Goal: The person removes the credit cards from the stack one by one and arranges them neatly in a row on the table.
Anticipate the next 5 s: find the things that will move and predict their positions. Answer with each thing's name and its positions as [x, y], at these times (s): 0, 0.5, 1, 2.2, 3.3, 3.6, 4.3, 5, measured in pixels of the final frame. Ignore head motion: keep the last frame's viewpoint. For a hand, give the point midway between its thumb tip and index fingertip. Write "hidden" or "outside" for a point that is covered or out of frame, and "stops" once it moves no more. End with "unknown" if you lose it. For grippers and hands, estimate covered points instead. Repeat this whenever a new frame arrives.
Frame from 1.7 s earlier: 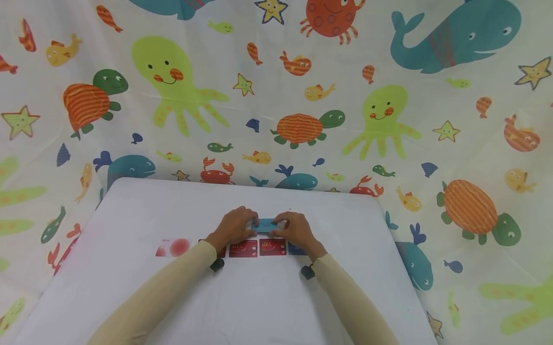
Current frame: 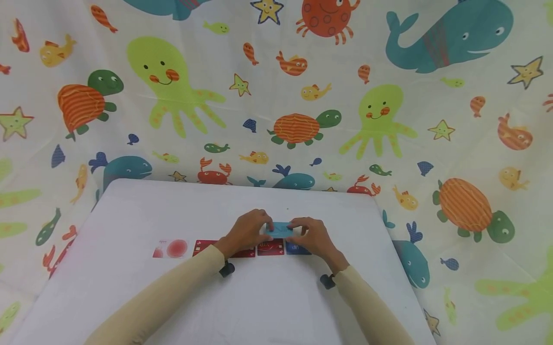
light blue card: [280, 230] [283, 230] [287, 231] [300, 237] [309, 238] [312, 239] [317, 241] [322, 243]
left hand: [268, 236] [271, 237] [275, 237] [289, 242] [297, 244] [299, 244] [305, 245] [310, 247]
right hand: [282, 232] [285, 233] [288, 234] [303, 240] [312, 241] [314, 242] [320, 244] [325, 246]

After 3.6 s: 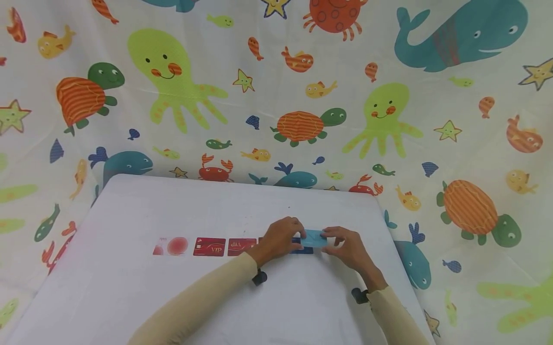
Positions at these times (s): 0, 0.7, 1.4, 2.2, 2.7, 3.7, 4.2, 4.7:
light blue card: [314, 239] [319, 241] [324, 242] [328, 244] [327, 245] stops
left hand: [301, 244] [307, 245] [312, 247] [317, 247] [317, 248] [315, 248] [314, 247] [312, 241]
right hand: [316, 241] [322, 243] [327, 246] [331, 247] [331, 249] [329, 249] [330, 250] [329, 242]

